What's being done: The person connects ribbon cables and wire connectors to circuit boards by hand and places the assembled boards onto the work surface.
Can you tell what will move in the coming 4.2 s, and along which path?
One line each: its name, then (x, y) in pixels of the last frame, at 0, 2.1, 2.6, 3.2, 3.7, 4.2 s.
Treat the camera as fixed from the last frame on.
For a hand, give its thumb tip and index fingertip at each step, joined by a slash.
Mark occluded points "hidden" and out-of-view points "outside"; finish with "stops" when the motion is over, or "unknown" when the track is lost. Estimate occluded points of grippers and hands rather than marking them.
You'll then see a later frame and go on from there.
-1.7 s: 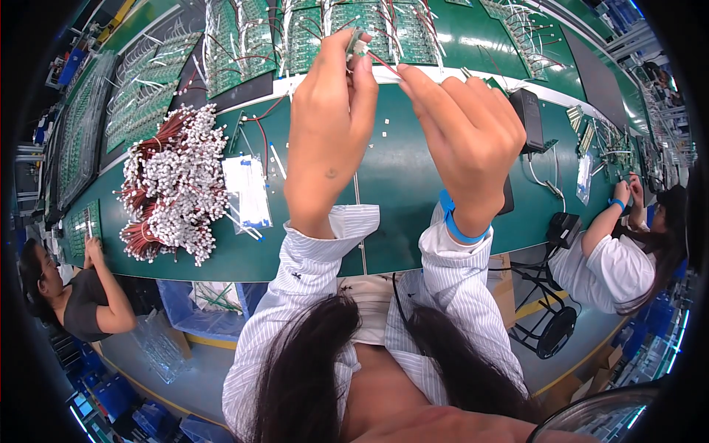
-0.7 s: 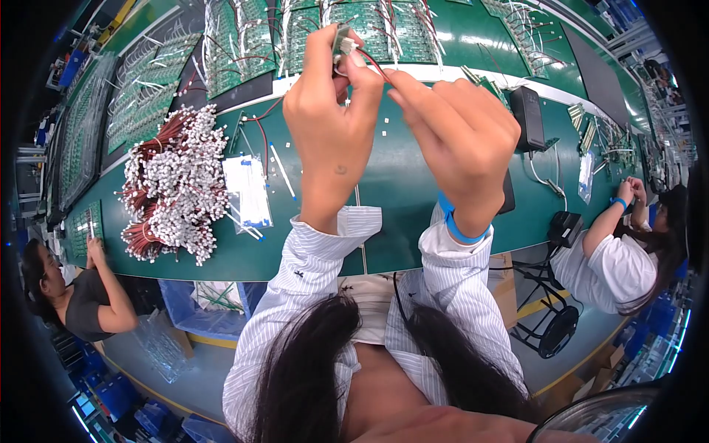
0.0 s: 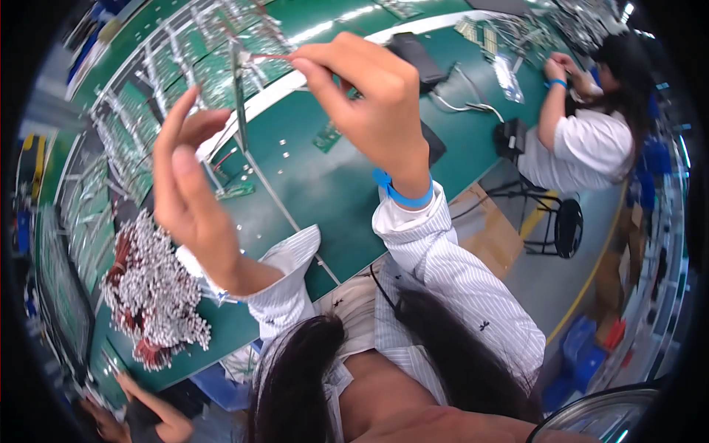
small green circuit board with ribbon cable and red wire: (235, 192) (235, 192) (235, 192) (235, 192) (232, 188) (218, 226)
right hand: (313, 66)/(311, 58) (371, 179)/(366, 173) (350, 187)/(343, 181) (306, 153)/(303, 150) (244, 181)/(245, 174) (222, 187)/(223, 186)

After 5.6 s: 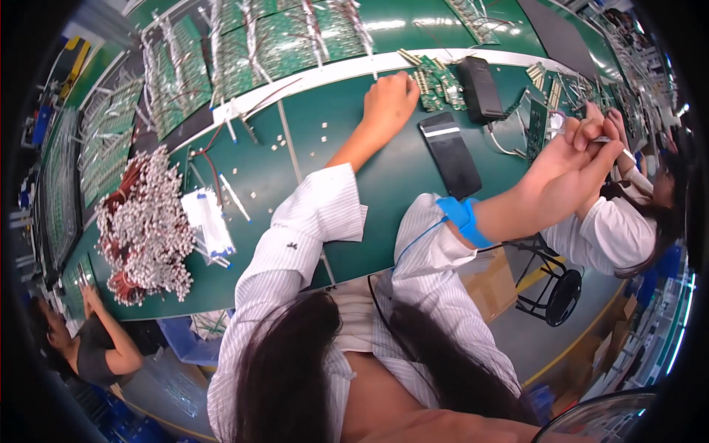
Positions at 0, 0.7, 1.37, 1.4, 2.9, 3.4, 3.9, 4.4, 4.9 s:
small green circuit board with ribbon cable and red wire: (536, 128) (520, 119) hidden hidden (358, 105) (369, 104) (380, 102) (399, 116) (395, 113)
long green circuit board with white sockets: hidden (404, 56) (356, 61) (362, 62) (293, 63) (287, 73) (316, 57) (321, 47) (328, 41)
left hand: (416, 83)/(408, 87) (420, 63)/(416, 65) (363, 59)/(358, 43) (366, 62)/(363, 47) (298, 57)/(302, 11) (294, 58)/(282, 19) (298, 59)/(260, 21) (284, 57)/(257, 29) (280, 58)/(260, 29)
right hand: (624, 150)/(608, 118) (586, 103)/(559, 84) (417, 38)/(417, 32) (420, 38)/(419, 33) (370, 42)/(365, 61) (373, 52)/(364, 65) (380, 58)/(379, 53) (366, 66)/(375, 54) (345, 66)/(354, 52)

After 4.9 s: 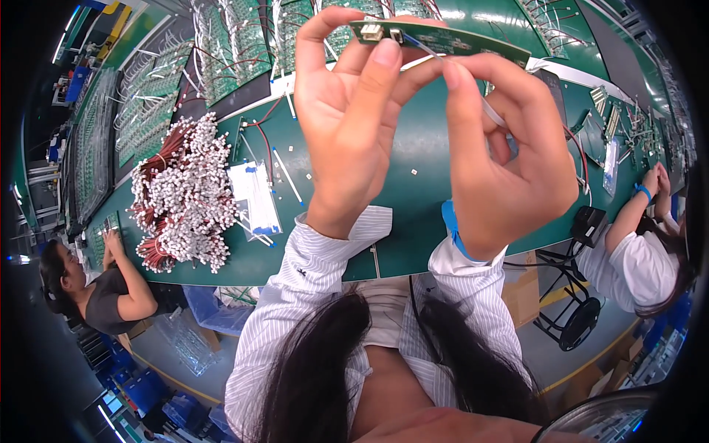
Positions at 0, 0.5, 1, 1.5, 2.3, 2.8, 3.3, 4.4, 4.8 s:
small green circuit board with ribbon cable and red wire: (511, 146) (503, 141) (501, 135) (490, 129) (485, 122) (387, 103) (343, 101) (379, 142) (388, 90)
long green circuit board with white sockets: (441, 40) (436, 39) (416, 36) (389, 42) (399, 36) (348, 25) (313, 21) (321, 21) (342, 47)
left hand: (386, 48)/(357, 6) (387, 52)/(349, 6) (390, 47)/(343, 6) (406, 51)/(348, 11) (383, 40)/outside (318, 25)/outside (272, 26)/(250, 8) (324, 30)/(326, 9) (356, 40)/(351, 13)
right hand: (454, 72)/(470, 61) (448, 71)/(461, 63) (443, 68)/(452, 58) (436, 70)/(446, 56) (437, 64)/(445, 54) (414, 71)/(423, 61) (380, 90)/(373, 71) (469, 64)/(437, 75) (417, 54)/(409, 51)

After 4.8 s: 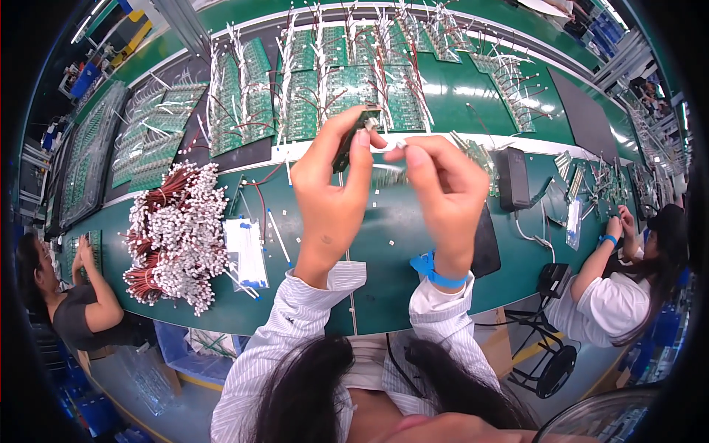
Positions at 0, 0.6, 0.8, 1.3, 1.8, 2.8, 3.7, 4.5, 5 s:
small green circuit board with ribbon cable and red wire: (385, 177) hidden hidden hidden (391, 195) hidden hidden hidden hidden
long green circuit board with white sockets: (354, 137) (377, 130) (388, 128) (392, 136) (371, 139) hidden hidden hidden hidden
left hand: (366, 133)/(365, 110) (374, 141)/(375, 112) (379, 142)/(385, 112) (394, 155)/(392, 124) (379, 153)/(373, 128) outside (360, 221)/(368, 220) (398, 187)/(395, 187) (461, 316)/(532, 305)
right hand: (410, 151)/(404, 147) (394, 157)/(402, 144) (397, 156)/(405, 143) (411, 166)/(412, 148) (400, 176)/(396, 145) (588, 200)/(584, 200) (574, 180)/(576, 180) (627, 162)/(629, 159) outside

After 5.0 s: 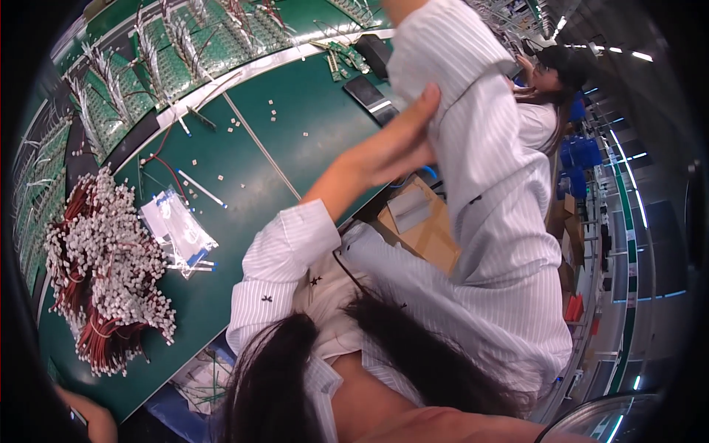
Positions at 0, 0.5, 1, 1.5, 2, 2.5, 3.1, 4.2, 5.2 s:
long green circuit board with sockets: hidden hidden hidden hidden hidden hidden (336, 50) (191, 147) (196, 147)
left hand: (418, 74)/(456, 84) (342, 69)/(412, 65) (354, 145)/(415, 118) (254, 141)/(234, 153) (238, 142)/(271, 132) (450, 228)/(474, 207) (461, 236)/(468, 246) (191, 141)/(208, 137) (197, 141)/(201, 141)

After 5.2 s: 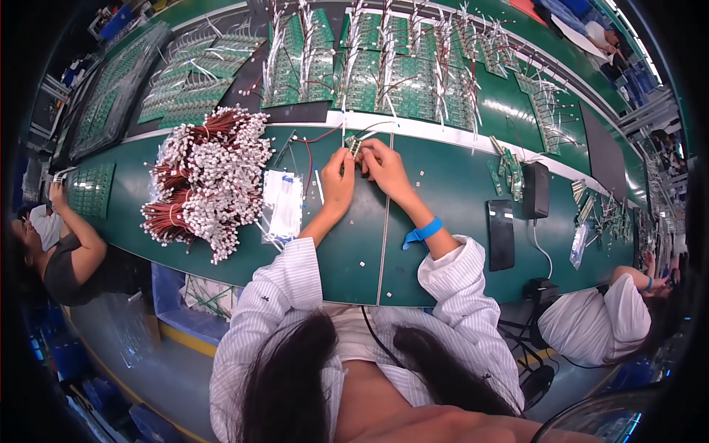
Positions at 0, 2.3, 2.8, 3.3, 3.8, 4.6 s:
long green circuit board with sockets: (347, 158) (448, 147) (451, 155) (408, 158) (435, 142) (440, 124)
narrow green circuit board with ribbon cable and red wire: (357, 147) (460, 187) (464, 192) (449, 174) (462, 167) (483, 157)
left hand: (350, 155)/(354, 157) (427, 163)/(443, 130) (425, 160)/(431, 142) (395, 152)/(406, 130) (395, 130)/(407, 123) (403, 130)/(411, 105)
right hand: (365, 152)/(359, 146) (469, 143)/(480, 124) (474, 160)/(487, 153) (418, 178)/(434, 170) (470, 152)/(490, 139) (451, 173)/(472, 174)

